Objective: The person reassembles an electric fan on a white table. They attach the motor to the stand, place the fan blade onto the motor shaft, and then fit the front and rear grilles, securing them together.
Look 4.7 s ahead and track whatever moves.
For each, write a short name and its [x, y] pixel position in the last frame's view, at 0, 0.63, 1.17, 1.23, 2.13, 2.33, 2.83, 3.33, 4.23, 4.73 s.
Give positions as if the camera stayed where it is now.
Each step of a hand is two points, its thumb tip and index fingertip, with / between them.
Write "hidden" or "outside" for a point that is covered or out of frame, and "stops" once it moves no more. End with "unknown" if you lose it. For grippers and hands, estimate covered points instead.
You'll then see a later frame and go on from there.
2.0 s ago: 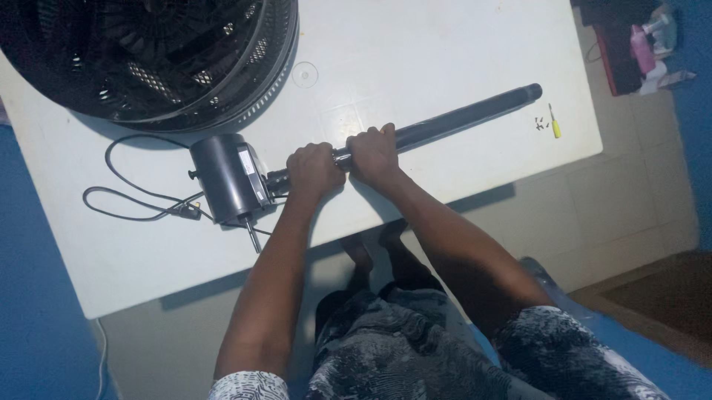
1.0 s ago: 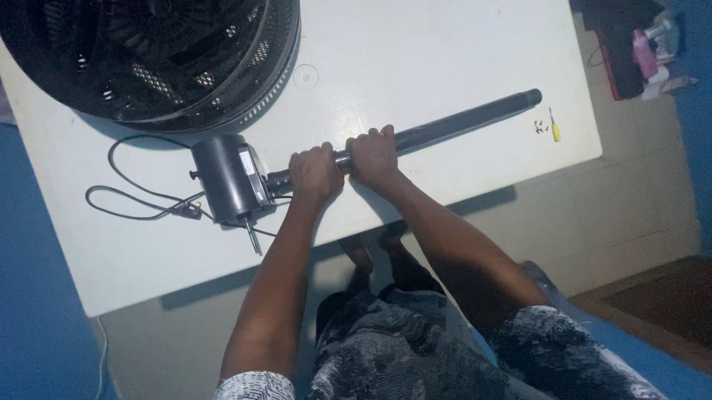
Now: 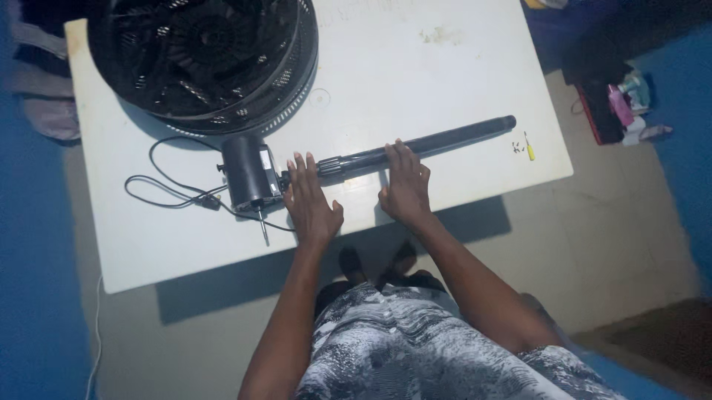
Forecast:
black fan motor with stand pole: [354, 162] [354, 162] [354, 162] [354, 162] [354, 162] [354, 162] [299, 100] [310, 100] [300, 105] [282, 103]
left hand: [335, 203]/[306, 154] [329, 232]/[281, 199] [285, 225]/[232, 198] [281, 224]/[228, 196] [243, 163]/[204, 119] [248, 159]/[212, 114] [263, 147]/[243, 114] [266, 153]/[246, 122] [247, 156]/[240, 126] [246, 160]/[179, 113]
right hand: [385, 188]/[391, 144] [383, 207]/[395, 164] [341, 194]/[348, 153] [334, 192]/[342, 151] [291, 157]/[308, 128] [294, 153]/[312, 127] [322, 124]/[329, 94] [327, 134]/[321, 114] [329, 132]/[325, 116] [310, 142]/[290, 108]

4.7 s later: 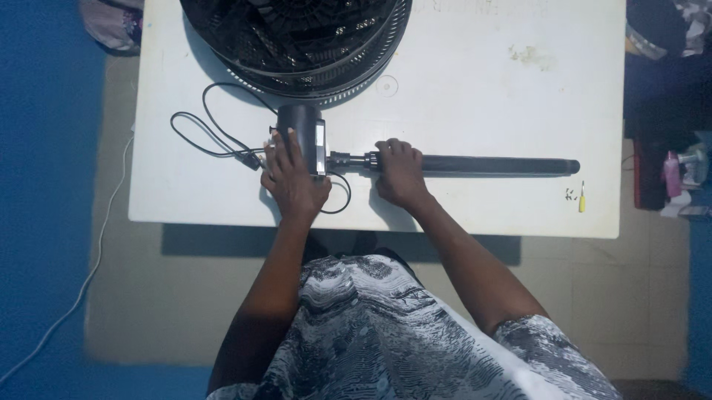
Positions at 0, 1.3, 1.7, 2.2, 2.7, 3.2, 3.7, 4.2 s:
black fan motor with stand pole: [407, 163] [399, 166] [398, 167] [399, 165] [399, 163] [401, 143] [397, 144] [405, 140]
left hand: [328, 182]/[289, 130] [323, 177]/[260, 146] [322, 169]/[261, 140] [304, 175]/[257, 120] [310, 171]/[248, 119] [315, 160]/[244, 126] [317, 161]/[243, 128] [321, 172]/[245, 133]
right hand: [386, 179]/[379, 147] [377, 175]/[375, 165] [371, 175]/[368, 166] [371, 171]/[366, 165] [377, 179]/[378, 152] [399, 156]/[394, 142] [400, 152]/[393, 141] [397, 163]/[400, 123]

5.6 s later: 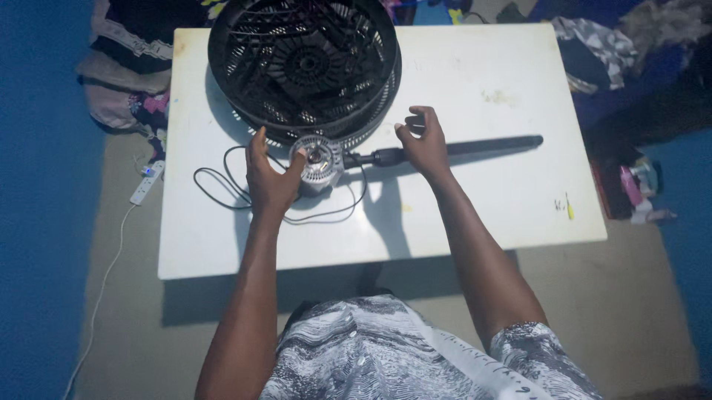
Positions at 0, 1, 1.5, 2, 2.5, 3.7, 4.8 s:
round black ribbed fan base: [305, 61] [270, 23] [286, 21] [355, 16] [460, 19] [508, 26] [491, 22]
stacked black mesh fan grilles: [308, 80] [278, 41] [293, 39] [359, 34] [457, 37] [500, 45] [484, 42]
left hand: [303, 153]/[261, 126] [352, 133]/[301, 113] [368, 130]/[331, 102] [413, 127]/[381, 90] [476, 125]/[453, 87] [493, 133]/[473, 88] [346, 171]/[289, 144]
right hand: [398, 126]/[412, 110] [344, 115]/[341, 119] [361, 111]/[356, 108] [410, 112]/[406, 109] [482, 115]/[475, 114] [523, 118]/[523, 121] [388, 161]/[385, 135]

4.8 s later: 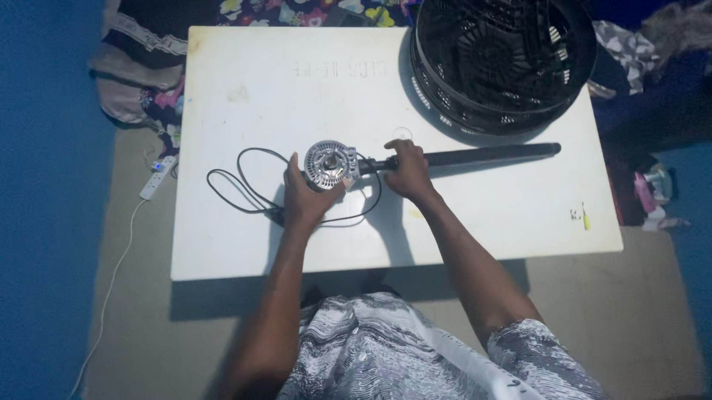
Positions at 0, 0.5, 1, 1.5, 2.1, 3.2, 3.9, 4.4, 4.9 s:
black fan motor with stand pole: [421, 161] [417, 169] [405, 162] [404, 164] [397, 160] [397, 129] stops
black power cord with plug: [249, 192] [249, 192] [249, 192] [249, 192] [250, 205] [274, 214] [278, 125] [302, 39] outside
left hand: [347, 186]/[292, 155] [347, 189]/[297, 154] [333, 167]/[289, 129] [322, 175]/[278, 133] [256, 200]/[219, 207] [274, 220]/[269, 228] [297, 113]/[289, 121] [311, 15]/[318, 26] outside
right hand: [390, 175]/[389, 150] [394, 181]/[390, 165] [379, 166]/[379, 154] [378, 164]/[376, 153] [378, 172]/[382, 141] [376, 194]/[384, 160] [356, 144]/[360, 137] [358, 64]/[368, 41] [348, 30]/[359, 17]

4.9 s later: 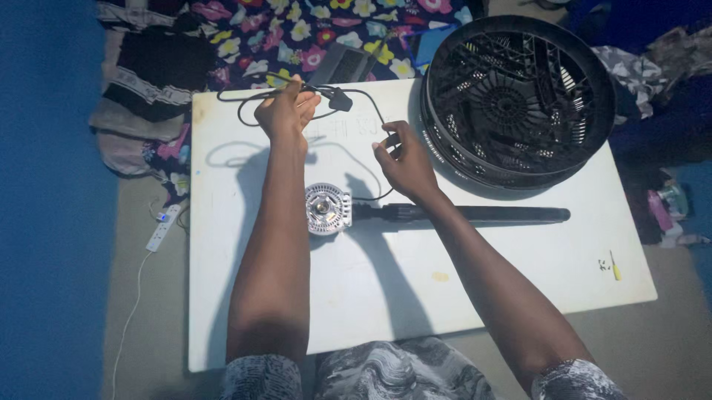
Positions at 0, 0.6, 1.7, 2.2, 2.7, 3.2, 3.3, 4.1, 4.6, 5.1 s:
black fan motor with stand pole: [425, 212] [425, 212] [425, 212] [425, 212] [425, 212] [425, 212] [425, 212] [444, 214] [442, 214] [450, 216]
black power cord with plug: [295, 100] [282, 103] [263, 113] [295, 157] stops
left hand: [296, 78]/[299, 86] [272, 106]/[277, 110] [257, 139]/[264, 137] [284, 214]/[257, 201] [316, 259]/[285, 237] [324, 255]/[302, 232] [329, 252]/[305, 226] [380, 243]/[333, 192] [377, 236]/[328, 190] [385, 245]/[335, 204]
right hand: [375, 147]/[385, 129] [358, 134]/[366, 128] [362, 162]/[368, 162] [395, 189]/[399, 174] [425, 213]/[430, 192] [417, 235]/[423, 215] [413, 237]/[420, 217] [415, 235]/[429, 209] [410, 230]/[418, 205] [417, 231]/[424, 207]

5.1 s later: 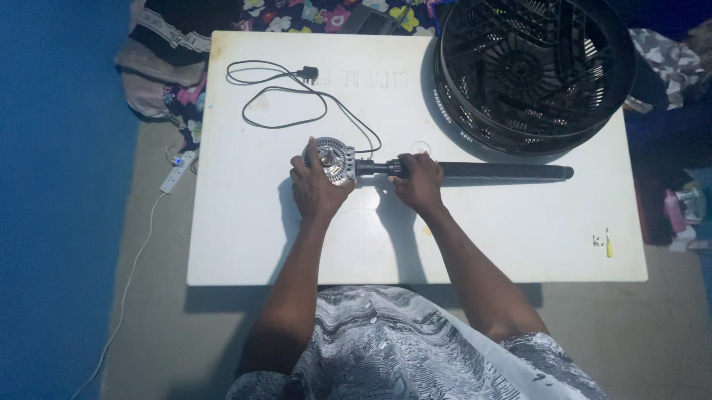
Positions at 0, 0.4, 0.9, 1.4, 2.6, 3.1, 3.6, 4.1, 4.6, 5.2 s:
round black ribbed fan base: [531, 64] [531, 64] [531, 64] [531, 64] [531, 64] [531, 64] [531, 64] [526, 69] [486, 65] [370, 55]
left hand: [353, 185]/[308, 140] [350, 179]/[305, 140] [347, 184]/[315, 146] [351, 194]/[322, 156] [397, 177]/[380, 148] [434, 164]/[423, 131] [447, 168]/[433, 137] [450, 172]/[435, 141] [439, 173]/[426, 140] [341, 163]/[325, 132]
right hand: [391, 181]/[400, 158] [386, 182]/[393, 153] [363, 201]/[362, 170] [365, 210]/[370, 175] [466, 182]/[488, 156] [522, 162]/[547, 147] [540, 122]/[528, 129] [535, 132]/[530, 130] [524, 136]/[523, 131] [422, 115]/[419, 111]

